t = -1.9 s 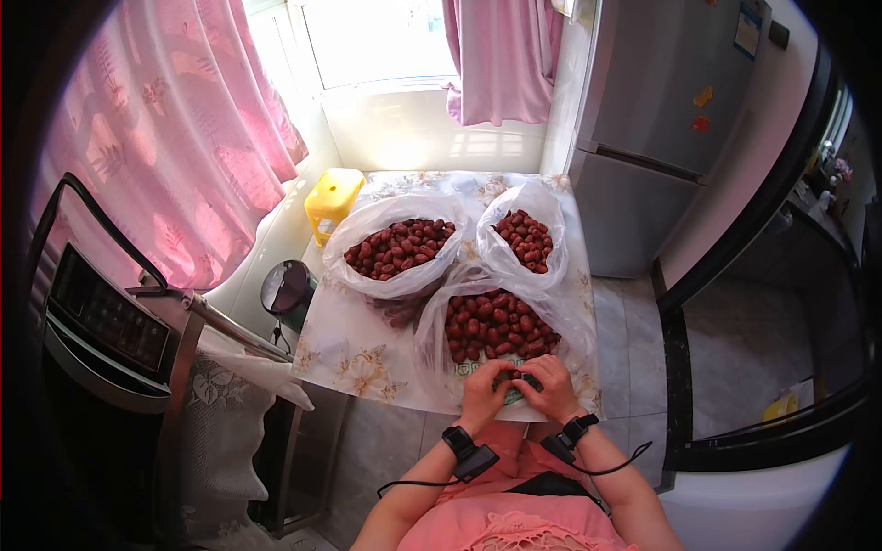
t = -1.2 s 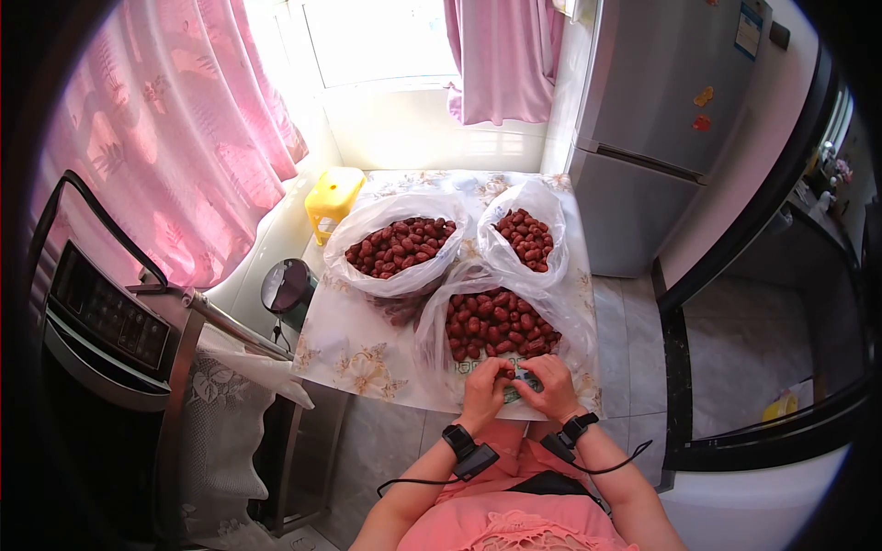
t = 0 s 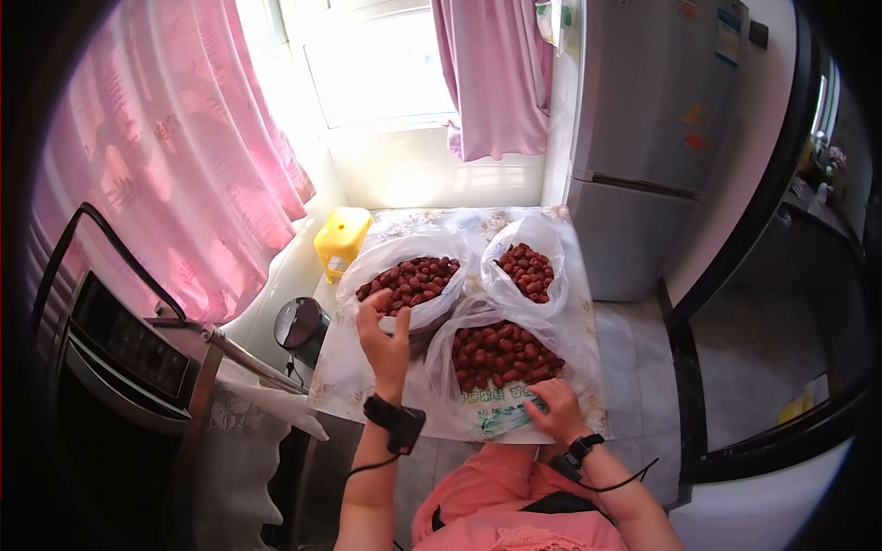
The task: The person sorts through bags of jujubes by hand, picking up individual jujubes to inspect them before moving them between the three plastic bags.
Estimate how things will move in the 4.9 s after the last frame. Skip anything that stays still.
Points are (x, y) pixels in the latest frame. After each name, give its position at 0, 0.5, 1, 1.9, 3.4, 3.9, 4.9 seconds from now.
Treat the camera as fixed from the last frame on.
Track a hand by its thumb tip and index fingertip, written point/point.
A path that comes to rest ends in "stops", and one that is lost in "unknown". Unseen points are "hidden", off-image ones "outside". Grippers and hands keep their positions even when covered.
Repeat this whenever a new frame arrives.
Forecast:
left hand: (411, 313)/(397, 299) (499, 397)/(504, 383) (499, 395)/(503, 381) (518, 405)/(514, 393) (514, 405)/(512, 390) (514, 404)/(512, 392) (487, 369)/(482, 355)
right hand: (527, 403)/(531, 391) (543, 389)/(541, 381) (539, 391)/(540, 385) (529, 402)/(529, 391) stops

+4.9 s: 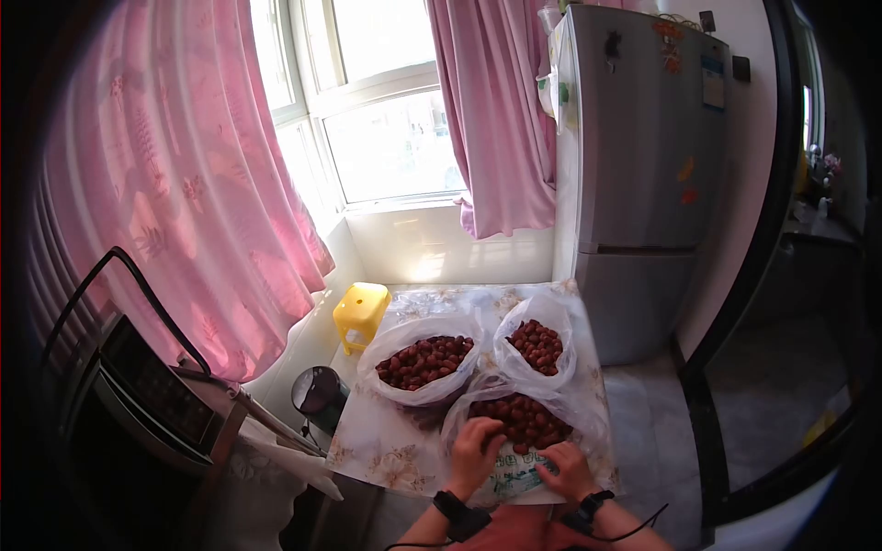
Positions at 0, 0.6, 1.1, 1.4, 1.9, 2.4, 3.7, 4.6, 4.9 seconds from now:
left hand: (499, 437)/(494, 424) (518, 468)/(521, 461) (518, 467)/(517, 450) (519, 468)/(518, 450) (518, 469)/(517, 452) (519, 470)/(519, 452) (519, 469)/(519, 461) stops

